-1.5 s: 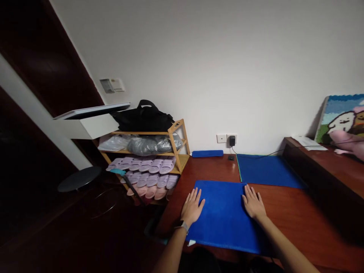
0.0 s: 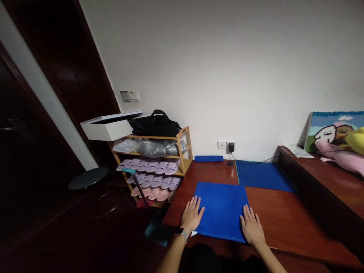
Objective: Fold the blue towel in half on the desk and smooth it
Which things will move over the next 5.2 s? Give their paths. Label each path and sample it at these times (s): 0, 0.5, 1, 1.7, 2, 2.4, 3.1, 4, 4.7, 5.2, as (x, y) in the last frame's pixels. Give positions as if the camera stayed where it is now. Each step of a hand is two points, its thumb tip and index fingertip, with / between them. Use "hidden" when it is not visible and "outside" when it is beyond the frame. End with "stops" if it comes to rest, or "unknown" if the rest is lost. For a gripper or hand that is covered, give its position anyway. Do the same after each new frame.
left hand: (203, 208)/(200, 198) (243, 215)/(241, 203) (207, 215)/(204, 203) (204, 213)/(201, 202) (231, 217)/(228, 205) (221, 216)/(216, 205) (207, 213)/(200, 203) (200, 204)/(196, 195) (231, 202)/(229, 192) (203, 196)/(199, 189)
right hand: (241, 216)/(244, 206) (243, 219)/(244, 208) (243, 217)/(246, 207) (241, 227)/(244, 215) (242, 227)/(244, 216) (243, 228)/(244, 216) (240, 210)/(242, 201) (239, 211)/(242, 202) (237, 202)/(239, 194) (237, 202)/(240, 195)

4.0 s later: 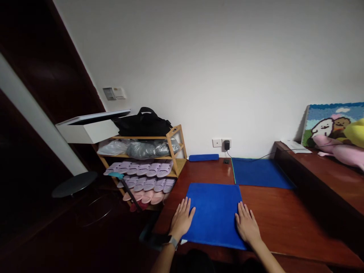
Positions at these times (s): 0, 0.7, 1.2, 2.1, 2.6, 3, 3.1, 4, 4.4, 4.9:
left hand: (194, 208)/(190, 198) (226, 204)/(225, 193) (197, 199)/(193, 190) (230, 193)/(228, 185) (197, 188)/(194, 182) (221, 190)/(219, 181) (229, 193)/(228, 184) (220, 192)/(217, 184) (216, 193)/(213, 185) (209, 189)/(205, 182)
right hand: (235, 213)/(238, 203) (234, 204)/(236, 194) (233, 203)/(236, 195) (232, 195)/(234, 187) stops

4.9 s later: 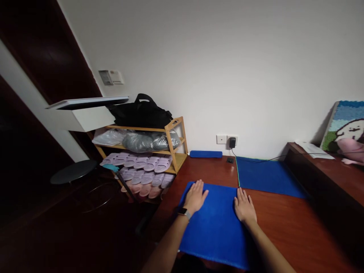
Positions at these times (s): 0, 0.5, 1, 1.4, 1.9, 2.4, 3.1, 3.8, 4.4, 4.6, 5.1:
folded blue towel with white tag: (213, 220) (213, 220) (217, 221) (215, 220) (212, 221) (212, 221) (206, 218) (206, 214) (201, 208) (201, 207) (195, 210)
blue towel with green edge: (267, 176) (267, 176) (267, 176) (267, 176) (267, 176) (267, 176) (267, 176) (267, 176) (267, 175) (267, 176) (266, 191)
right hand: (236, 198)/(239, 189) (236, 198)/(239, 190) (236, 201)/(239, 192) (235, 204)/(239, 194) (236, 204)/(239, 195) (236, 207)/(240, 198) (238, 220)/(238, 207) (229, 210)/(234, 200) (243, 190)/(244, 181) (241, 194)/(243, 185) (229, 214)/(232, 201)

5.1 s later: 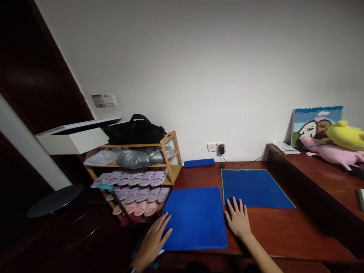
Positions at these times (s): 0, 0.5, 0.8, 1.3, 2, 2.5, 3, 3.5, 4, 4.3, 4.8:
folded blue towel with white tag: (194, 216) (189, 225) (195, 255) (260, 227) (253, 185) (252, 185) (253, 188) (254, 181) (254, 178) stops
blue towel with green edge: (253, 187) (253, 184) (253, 184) (253, 184) (253, 184) (253, 184) (253, 186) (253, 181) (252, 177) stops
left hand: (169, 232)/(170, 217) (146, 259)/(156, 250) (140, 246)/(150, 232) (218, 190)/(215, 187) (233, 195)/(233, 197) (231, 202)/(234, 203) (184, 193)/(184, 190) (182, 194)/(181, 188) stops
right hand: (224, 213)/(226, 202) (223, 259)/(211, 253) (263, 243)/(247, 233) (293, 184)/(287, 184) (286, 201)/(281, 200) (288, 205)/(282, 204) (247, 189)/(248, 183) (247, 184)/(249, 178) unknown

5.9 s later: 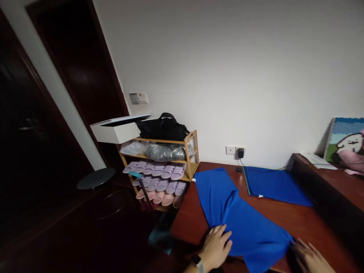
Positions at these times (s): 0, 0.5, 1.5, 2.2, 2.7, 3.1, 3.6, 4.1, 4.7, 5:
long blue towel with white tag: (238, 218) (243, 228) (241, 223) (240, 221) (240, 218) (244, 221) (245, 221) stops
left hand: (232, 244)/(234, 232) (220, 223)/(222, 215) (204, 194)/(203, 187) (204, 192)/(202, 185) (202, 190)/(201, 185) (191, 215)/(192, 206) (187, 218)/(190, 210) (202, 195)/(201, 188) (202, 194)/(200, 187) unknown
right hand: (296, 259)/(287, 250) (280, 257)/(274, 239) (290, 216)/(290, 208) (295, 213)/(292, 206) (313, 241)/(311, 235) (333, 266)/(322, 251) (328, 249)/(318, 240) (291, 214)/(290, 205) (256, 203)/(256, 195) (218, 199)/(220, 189)

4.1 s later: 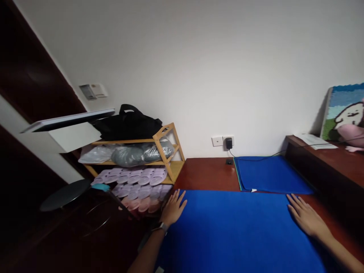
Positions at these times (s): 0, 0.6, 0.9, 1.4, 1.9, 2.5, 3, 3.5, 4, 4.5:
right hand: (289, 207)/(287, 195) (248, 202)/(248, 191) (203, 203)/(207, 190) (293, 208)/(297, 197) (294, 211)/(293, 201) (209, 202)/(214, 191) (297, 209)/(301, 198) unknown

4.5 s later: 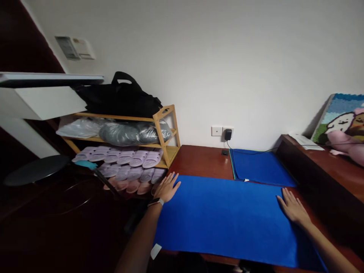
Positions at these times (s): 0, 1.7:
left hand: (180, 182)/(178, 174) (176, 204)/(176, 192)

